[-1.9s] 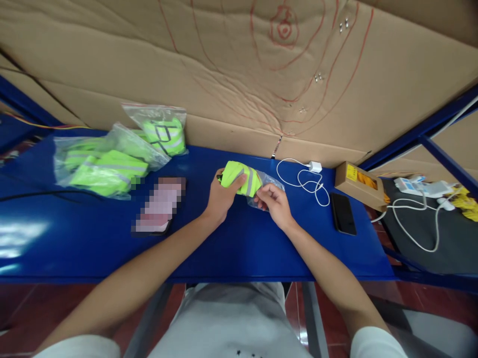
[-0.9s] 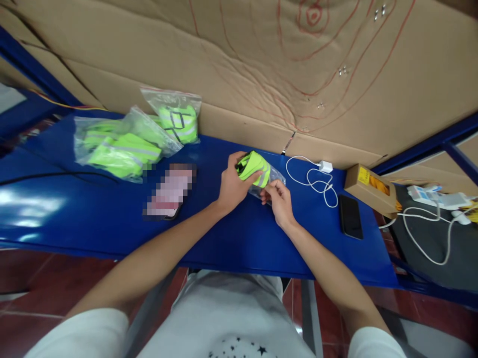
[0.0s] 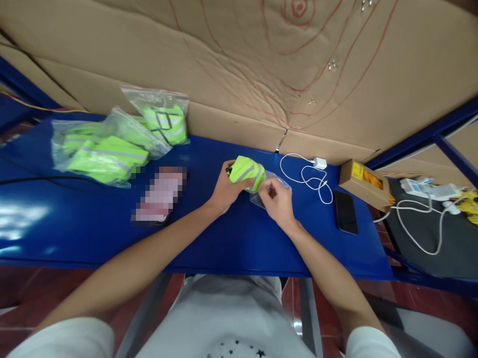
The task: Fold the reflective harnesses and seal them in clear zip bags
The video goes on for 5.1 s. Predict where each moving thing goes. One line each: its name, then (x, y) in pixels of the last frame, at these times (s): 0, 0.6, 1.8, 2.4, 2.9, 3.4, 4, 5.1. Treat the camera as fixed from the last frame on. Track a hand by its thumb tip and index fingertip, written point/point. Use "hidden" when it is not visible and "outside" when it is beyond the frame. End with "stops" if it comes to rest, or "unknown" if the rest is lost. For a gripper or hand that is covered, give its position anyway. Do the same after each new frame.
folded neon yellow reflective harness: (246, 173) (251, 176) (270, 200) (268, 213) (262, 213) (255, 214) (252, 205) (254, 209)
clear zip bag: (270, 189) (271, 189) (245, 231) (242, 233) (241, 228) (236, 225) (232, 218) (226, 204)
left hand: (254, 180)/(239, 165) (258, 187)/(247, 165) (271, 210)/(275, 203) (274, 225)/(273, 210) (276, 217)/(259, 210) (269, 217)/(269, 191) (266, 213)/(267, 180) (260, 224)/(276, 184)
right hand: (259, 187)/(261, 192) (259, 187)/(261, 194) (277, 193)/(270, 174) (269, 203)/(261, 200) (264, 201)/(260, 202) (266, 192)/(258, 193) (263, 215)/(257, 188) (253, 212)/(256, 213)

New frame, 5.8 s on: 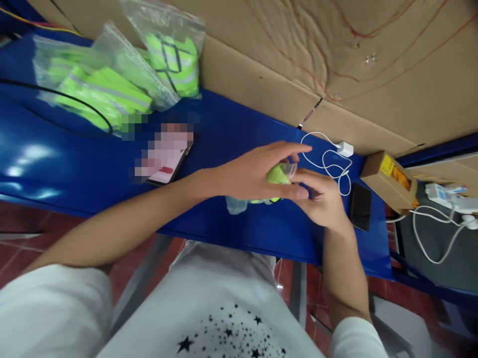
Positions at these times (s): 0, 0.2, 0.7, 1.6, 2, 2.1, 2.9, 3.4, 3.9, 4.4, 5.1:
folded neon yellow reflective harness: (273, 182) (271, 187) (262, 192) (253, 200) (261, 201) (259, 199) (273, 195) (269, 179) (270, 184) (262, 200) (263, 200)
clear zip bag: (258, 193) (262, 194) (258, 194) (252, 198) (261, 196) (259, 195) (274, 190) (271, 175) (272, 178) (265, 193) (265, 193)
left hand: (298, 206)/(313, 154) (274, 206)/(296, 157) (271, 208)/(290, 155) (281, 202)/(297, 163) (277, 178)/(284, 164) (279, 183)/(284, 166) (282, 202)/(281, 164) (282, 184)/(270, 156) (280, 179)/(276, 155) (284, 189)/(283, 175) (281, 169)/(288, 174)
right hand: (281, 193)/(276, 186) (282, 188)/(280, 179) (284, 181)/(282, 170) (275, 211)/(265, 186) (278, 196)/(277, 172) (275, 193)/(276, 177) (292, 172)/(300, 164) (265, 191)/(269, 171) (287, 182)/(296, 152) (288, 210)/(283, 198) (305, 187)/(310, 178)

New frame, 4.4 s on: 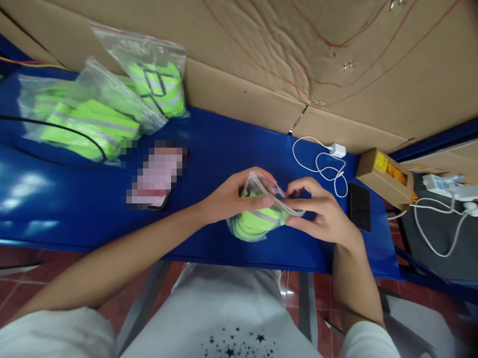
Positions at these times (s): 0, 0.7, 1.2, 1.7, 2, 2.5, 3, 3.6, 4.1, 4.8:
folded neon yellow reflective harness: (257, 216) (259, 215) (261, 216) (260, 209) (260, 209) (261, 210) (263, 214) (264, 218) (266, 223) (265, 235)
clear zip bag: (259, 208) (260, 207) (262, 208) (261, 201) (261, 202) (262, 203) (264, 207) (265, 211) (266, 215) (265, 227)
left hand: (278, 204)/(277, 188) (273, 183)/(282, 186) (264, 171)/(281, 181) (259, 164)/(273, 177) (257, 165)/(270, 181) (266, 168)/(277, 188) (268, 173)/(281, 186) (272, 183)/(285, 188) (280, 212)/(285, 192) (281, 225)/(290, 191)
right hand: (285, 223)/(278, 212) (300, 197)/(304, 188) (298, 198)/(302, 202) (301, 194)/(304, 198) (295, 190)/(298, 190) (292, 189)/(296, 193) (291, 195)/(295, 197) (287, 198)/(290, 199) (285, 198)/(287, 199) (280, 205)/(284, 208)

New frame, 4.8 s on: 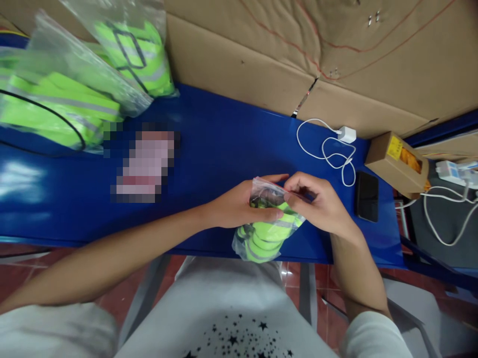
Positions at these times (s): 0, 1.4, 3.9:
folded neon yellow reflective harness: (267, 229) (261, 246) outside
clear zip bag: (267, 221) (263, 241) outside
left hand: (284, 219)/(294, 180) (287, 230)/(296, 209) (239, 153)/(249, 135)
right hand: (283, 197)/(288, 200) (268, 198)/(267, 197) (290, 273)/(287, 278)

